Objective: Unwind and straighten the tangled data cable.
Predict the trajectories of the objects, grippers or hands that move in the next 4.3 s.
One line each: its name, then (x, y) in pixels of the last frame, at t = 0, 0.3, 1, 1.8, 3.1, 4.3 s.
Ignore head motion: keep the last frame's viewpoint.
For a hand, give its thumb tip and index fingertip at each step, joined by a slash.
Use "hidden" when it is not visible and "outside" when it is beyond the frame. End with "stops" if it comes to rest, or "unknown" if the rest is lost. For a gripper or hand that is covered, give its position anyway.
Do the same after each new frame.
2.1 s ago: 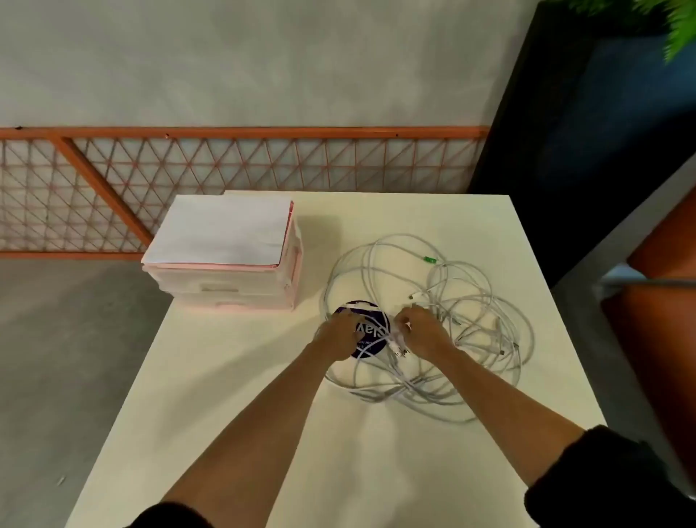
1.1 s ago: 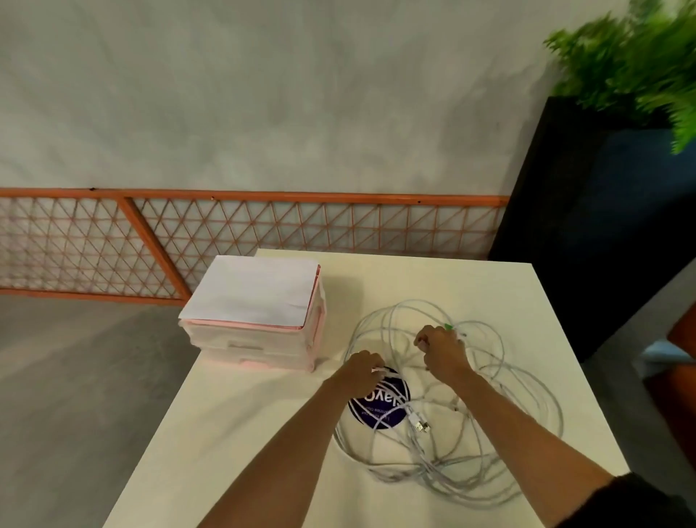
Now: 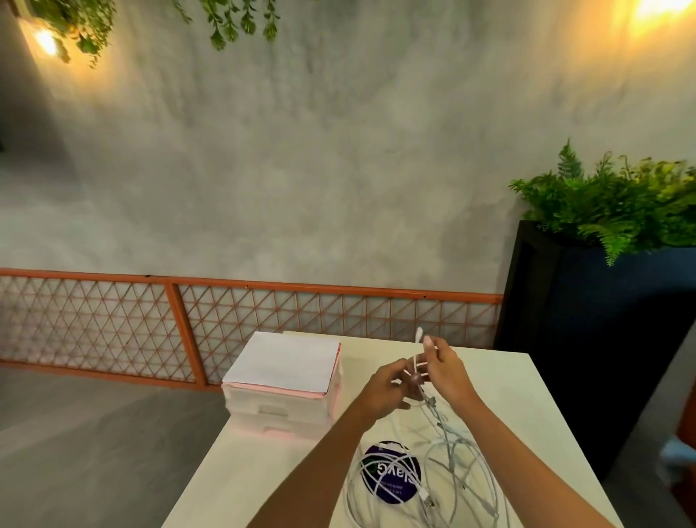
tangled white data cables: (435, 457) (433, 463) (421, 453) (427, 440) (419, 439) (429, 439)
left hand: (416, 377)/(418, 381) (398, 338)/(401, 348) (354, 303)/(363, 310) (408, 369)/(387, 366) (348, 280)/(331, 283) (343, 268)/(330, 277)
right hand: (425, 338)/(418, 343) (418, 368)/(399, 402) (447, 435)/(441, 444) (424, 386)/(426, 402) (462, 474)/(459, 473) (426, 412)/(426, 418)

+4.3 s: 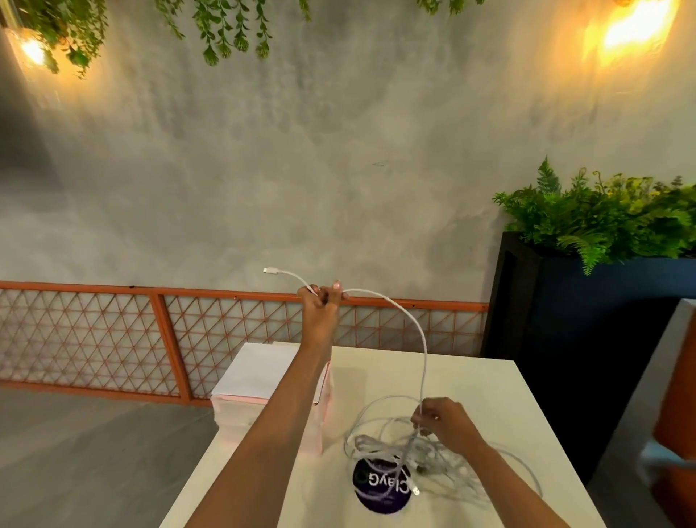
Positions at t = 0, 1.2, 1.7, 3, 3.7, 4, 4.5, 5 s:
tangled white data cables: (422, 449) (433, 437) (427, 438) (405, 505) outside outside outside outside
left hand: (337, 281)/(324, 289) (393, 394)/(368, 375) (372, 404)/(356, 387) (406, 404)/(385, 387) (280, 435)/(288, 450) (272, 459)/(279, 475) (280, 413)/(290, 425) (167, 442)/(179, 440)
right hand: (418, 422)/(419, 428) (464, 382)/(454, 381) (483, 330)/(471, 336) (398, 338)/(399, 349) outside outside outside outside

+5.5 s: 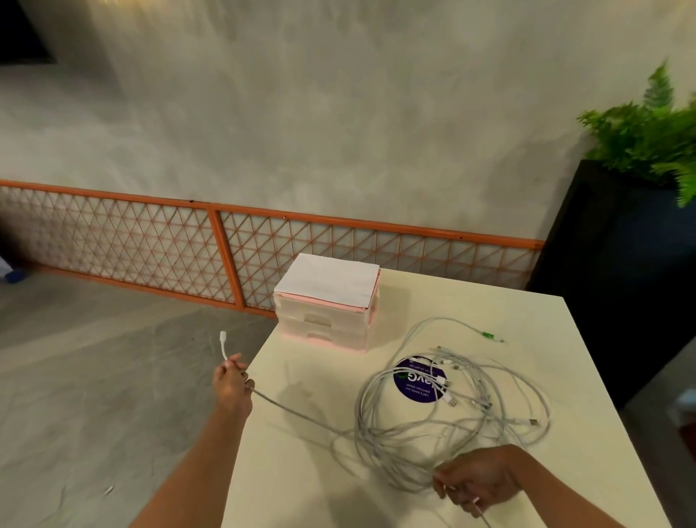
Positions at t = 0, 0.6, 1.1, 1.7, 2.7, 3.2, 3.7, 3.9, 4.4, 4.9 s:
tangled white data cables: (426, 425) (427, 432) (430, 430) (439, 425) (430, 425) (430, 430) (429, 432) (424, 431) (422, 434) (421, 443)
left hand: (230, 362)/(241, 357) (231, 379)/(244, 380) (327, 402)/(308, 408) (373, 468)/(359, 434) (330, 432)/(326, 410) (321, 426)/(316, 411) (305, 351)/(309, 373) (287, 364)/(297, 378) (266, 367)/(278, 379) (235, 360)/(250, 371)

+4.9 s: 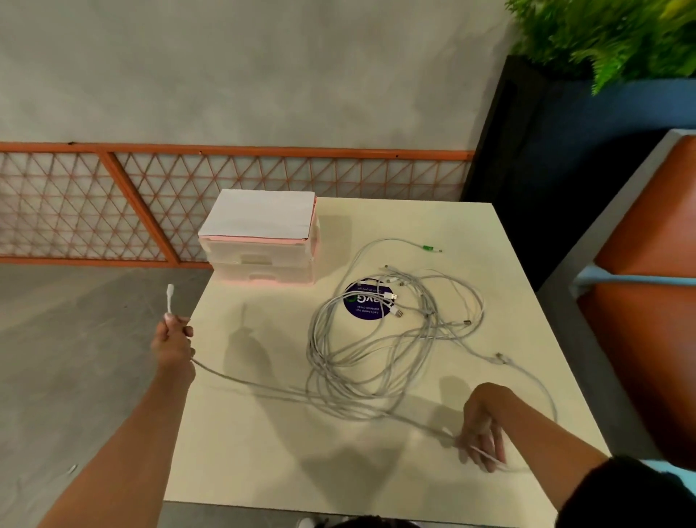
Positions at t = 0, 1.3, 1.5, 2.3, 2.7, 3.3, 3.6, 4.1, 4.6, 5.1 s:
tangled white data cables: (375, 354) (378, 356) (374, 351) (379, 341) (375, 345) (376, 349) (377, 347) (377, 347) (377, 334) (375, 348)
left hand: (166, 314)/(187, 322) (205, 327)/(224, 335) (203, 328)/(222, 335) (208, 332)/(225, 336) (211, 328)/(227, 331) (227, 326)/(243, 329) (228, 327)/(243, 330) (227, 325)/(242, 327) (217, 317)/(233, 322) (217, 321)/(231, 330)

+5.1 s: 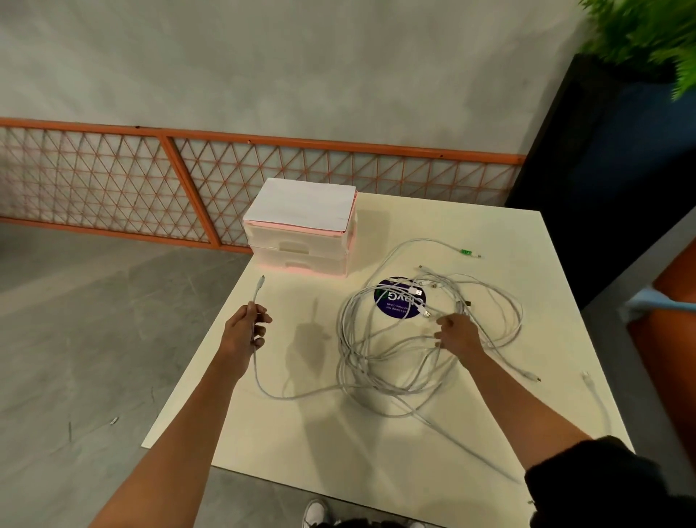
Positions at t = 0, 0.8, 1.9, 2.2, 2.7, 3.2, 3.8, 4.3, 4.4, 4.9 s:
left hand: (254, 302)/(266, 312) (257, 302)/(268, 312) (262, 294)/(274, 304) (265, 292)/(280, 300) (285, 287)/(299, 289) (299, 291)/(315, 293) (267, 260)/(270, 262) (223, 263)/(232, 262) (214, 265)/(222, 264) (196, 282)/(202, 281)
right hand: (446, 330)/(439, 330) (423, 394)/(425, 382) (444, 318)/(440, 319) (440, 287)/(420, 282) (357, 288)/(370, 285) (316, 313)/(318, 299) (298, 347)/(310, 352) (369, 336)/(376, 338) (384, 323)/(390, 321) (415, 292)/(420, 285)

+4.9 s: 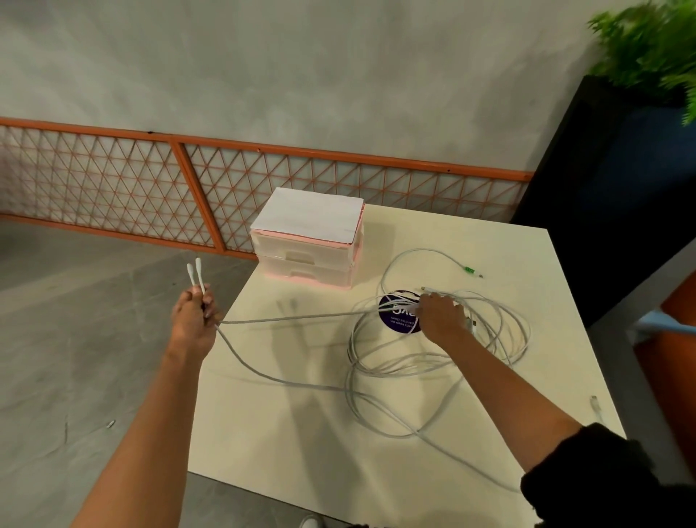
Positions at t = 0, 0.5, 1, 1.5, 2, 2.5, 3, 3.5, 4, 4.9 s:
left hand: (202, 290)/(207, 289) (196, 296)/(201, 295) (234, 268)/(239, 285) (340, 294)/(306, 284) (293, 268)/(271, 263) (270, 280)/(242, 279) (288, 288)/(276, 295) (248, 271)/(224, 276) (259, 278)/(243, 282) (268, 274)/(250, 278)
right hand: (420, 307)/(425, 300) (419, 278)/(445, 289) (399, 252)/(395, 260) (356, 295)/(369, 289) (407, 349)/(403, 357) (418, 302)/(414, 316) (422, 235)/(413, 241) (398, 334)/(408, 348) (421, 261)/(420, 282) (412, 294)/(404, 297)

